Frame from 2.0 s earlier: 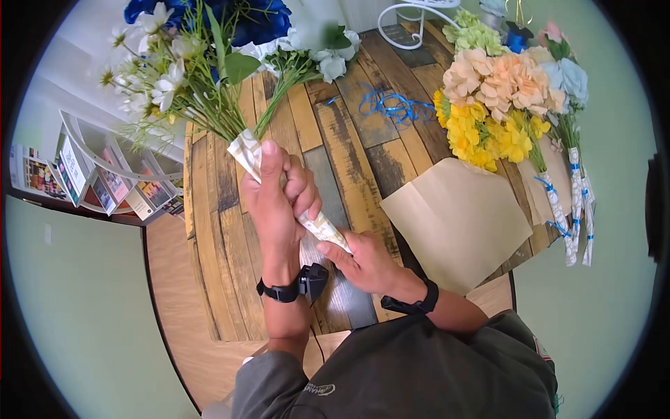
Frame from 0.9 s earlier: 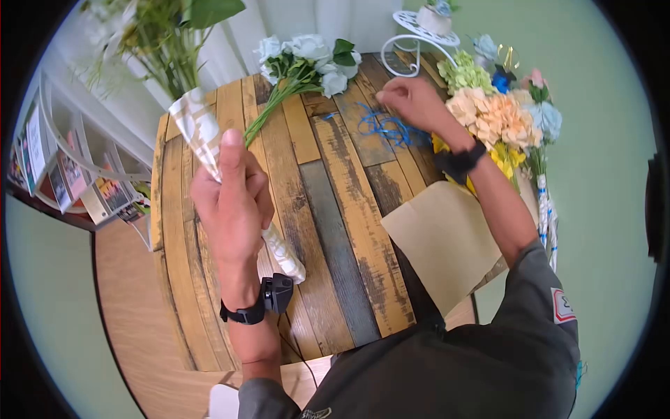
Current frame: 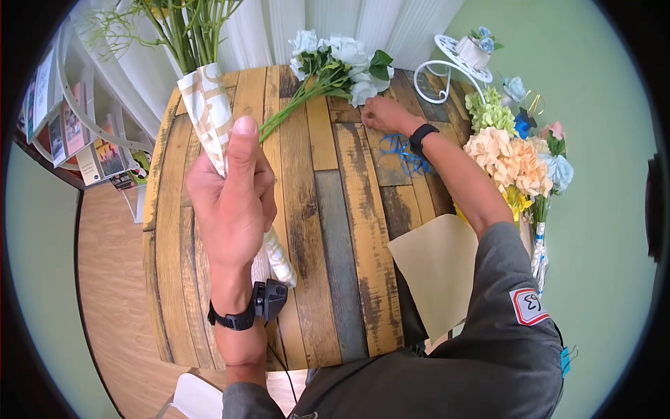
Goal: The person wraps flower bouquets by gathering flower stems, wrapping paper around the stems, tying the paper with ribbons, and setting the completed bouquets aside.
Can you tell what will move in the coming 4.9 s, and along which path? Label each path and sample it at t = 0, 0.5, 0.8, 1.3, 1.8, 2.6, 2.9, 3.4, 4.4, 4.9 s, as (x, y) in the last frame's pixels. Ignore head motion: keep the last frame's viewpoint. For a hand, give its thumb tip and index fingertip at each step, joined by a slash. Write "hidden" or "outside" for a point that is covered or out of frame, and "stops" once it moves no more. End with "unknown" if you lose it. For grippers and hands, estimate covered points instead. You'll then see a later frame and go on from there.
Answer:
blue and white bouquet in patterned paper: (199, 65) (198, 65) (202, 65) (220, 61) (219, 67) (96, 112) (102, 108) (206, 63) (350, 81) (348, 78)
blue ribbon strand: (385, 140) (370, 131) (382, 117) (479, 42) (302, 97) (229, 144) (286, 170) (336, 186) (284, 144) (385, 191)
left hand: (240, 117)/(246, 174) (237, 110)/(249, 176) (243, 114)/(252, 179) (275, 127)/(271, 179) (289, 134)/(308, 141) (174, 131)/(185, 146) (184, 129)/(193, 147) (268, 129)/(269, 143) (369, 184)/(339, 127) (360, 178)/(345, 130)
right hand: (367, 121)/(368, 120) (360, 126)/(361, 123) (372, 82)/(372, 85) outside (311, 107)/(312, 102) (406, 156)/(407, 158) (445, 158)/(444, 143) (309, 153)/(295, 165) (357, 144)/(345, 135) (349, 159)/(339, 160)

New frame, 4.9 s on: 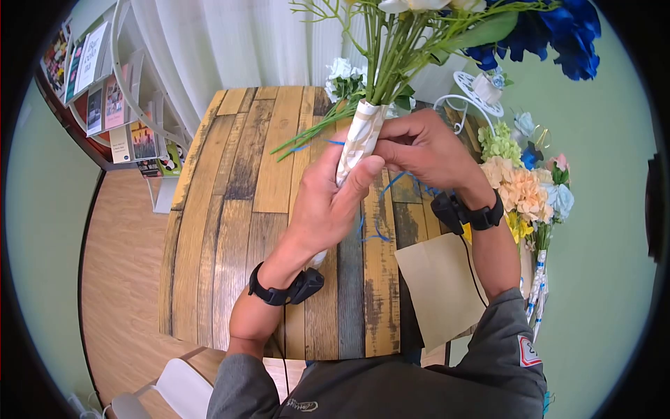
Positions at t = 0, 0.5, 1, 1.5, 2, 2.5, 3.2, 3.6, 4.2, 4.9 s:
blue and white bouquet in patterned paper: (374, 97) (356, 95) (359, 93) (355, 89) (345, 90) (358, 94) (383, 110) (396, 119) (398, 121) (406, 127)
blue ribbon strand: (394, 180) (370, 157) (357, 138) (369, 144) (367, 147) (377, 144) (392, 163) (370, 166) (360, 180) (367, 175)
left hand: (376, 163)/(369, 134) (357, 151)/(347, 123) (359, 152)/(352, 126) (337, 129)/(367, 154) (330, 129)/(366, 152) (349, 136)/(363, 167) (377, 157)/(374, 165) (378, 166)/(373, 159) (390, 160)/(394, 184) (397, 162)/(408, 187)
right hand: (370, 151)/(362, 154) (340, 167)/(338, 124) (356, 149)/(354, 140) (378, 152)/(376, 141) (380, 156)/(378, 148) (415, 145)/(407, 138) (414, 168)/(407, 169) (385, 179)/(380, 190) (420, 155)/(423, 162) (404, 188)/(410, 209)

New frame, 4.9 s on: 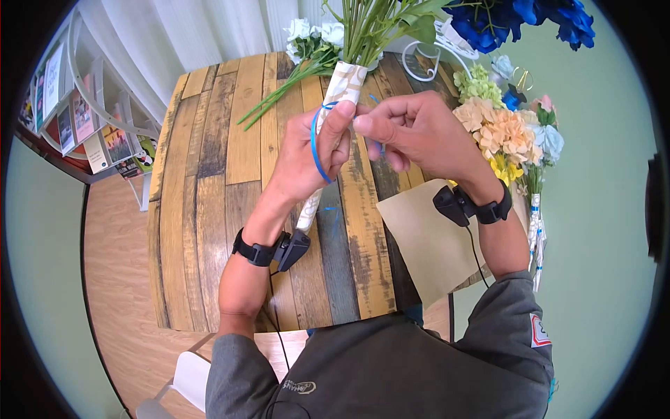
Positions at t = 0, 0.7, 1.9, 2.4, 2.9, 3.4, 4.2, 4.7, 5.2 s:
blue and white bouquet in patterned paper: (354, 61) (368, 70) (472, 174) (458, 154) (421, 106) (409, 97) (458, 128) (437, 141) (442, 150)
blue ribbon strand: (317, 117) (331, 117) (393, 204) (392, 181) (387, 149) (401, 146) (398, 166) (403, 159) (406, 169)
left hand: (347, 97)/(369, 126) (353, 103)/(376, 138) (418, 211)/(418, 260) (409, 195)/(389, 254) (390, 152)/(390, 173) (388, 147)/(381, 145) (398, 171)/(390, 161) (417, 167)/(409, 192) (421, 173)/(418, 198)
right hand: (360, 124)/(372, 148) (379, 131)/(385, 153) (393, 206)/(387, 233) (395, 176)/(376, 171) (419, 182)/(414, 175) (447, 192)/(441, 192) (395, 143)/(403, 172) (445, 178)/(445, 173) (426, 201)/(427, 215)

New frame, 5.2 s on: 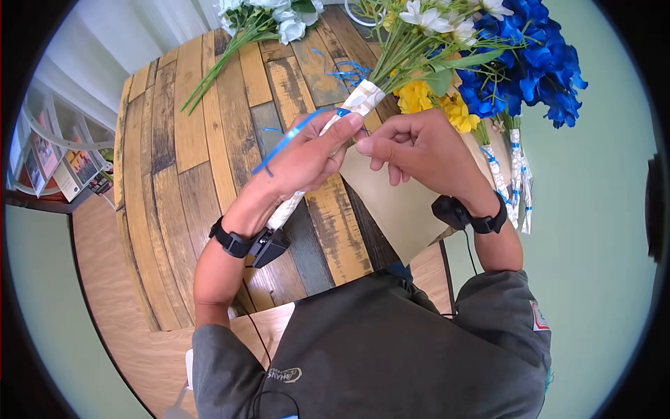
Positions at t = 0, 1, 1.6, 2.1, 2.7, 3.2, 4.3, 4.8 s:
blue and white bouquet in patterned paper: (378, 83) (386, 92) (454, 165) (459, 180) (416, 111) (404, 103) (434, 169) (453, 190)
blue ribbon strand: (337, 112) (345, 117) (392, 183) (393, 197) (363, 147) (365, 138) (393, 180) (407, 200)
left hand: (355, 113)/(360, 143) (360, 119)/(367, 151) (401, 187)/(400, 237) (407, 212)/(396, 256) (375, 169)/(361, 207) (373, 153)/(366, 148) (402, 194)/(390, 190) (417, 210)/(405, 237)
right hand: (366, 144)/(372, 161) (376, 144)/(379, 153) (408, 163)/(384, 135) (399, 193)/(381, 199) (382, 169)/(377, 160) (396, 167)/(392, 170) (394, 24)/(378, 30) (429, 190)/(420, 167)

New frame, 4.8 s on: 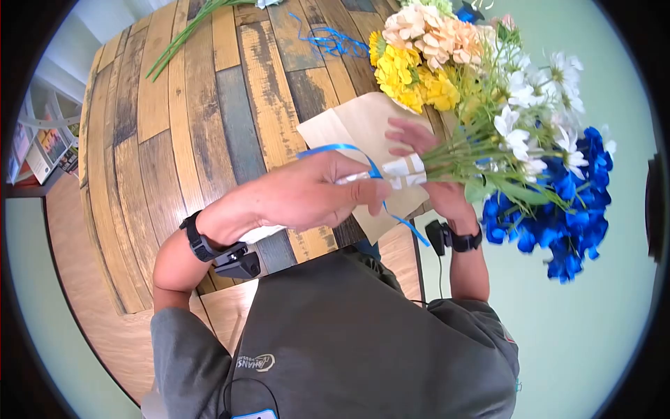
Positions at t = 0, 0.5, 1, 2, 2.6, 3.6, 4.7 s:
blue and white bouquet in patterned paper: (430, 166) (441, 186) (431, 161) (385, 61) (366, 63) (386, 104) (415, 120)
blue ribbon strand: (376, 173) (379, 195) (369, 173) (339, 100) (344, 107) (372, 146) hidden
left hand: (386, 186)/(372, 216) (391, 206)/(370, 244) (375, 199)/(362, 224) (337, 118)/(331, 116) (350, 116)/(344, 133) (367, 150)/(352, 154) (352, 162)/(349, 153)
right hand: (402, 164)/(394, 139) (390, 203)/(365, 197) (375, 187)/(360, 175) (381, 123)/(386, 130) (387, 143)/(375, 139) (406, 178)/(391, 169) (414, 114)/(391, 152)

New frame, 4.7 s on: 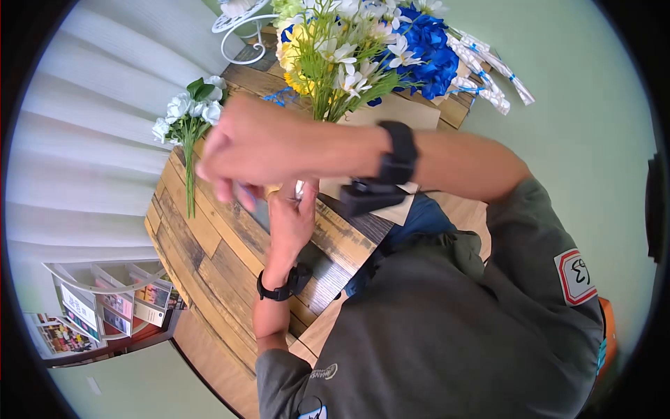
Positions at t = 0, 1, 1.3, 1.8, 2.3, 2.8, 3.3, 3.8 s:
blue and white bouquet in patterned paper: (327, 115) (337, 153) (339, 150) (385, 132) (409, 141) (405, 142) (398, 141) (398, 140)
blue ribbon strand: hidden (317, 191) (318, 202) (306, 210) (355, 209) (353, 203) (322, 215) (312, 213)
left hand: (308, 184)/(305, 178) (328, 185)/(340, 206) (334, 189)/(341, 204) (352, 204)/(355, 203) (366, 210)/(351, 193) (362, 207)/(338, 177) (359, 206)/(345, 186) (354, 202)/(331, 172)
right hand: (209, 176)/(228, 194) (409, 165)/(406, 171) (365, 208)/(324, 191) (333, 187)/(346, 180) (343, 188)/(345, 179) (335, 178)/(344, 166) (324, 176)/(331, 168) (316, 164)/(325, 162)

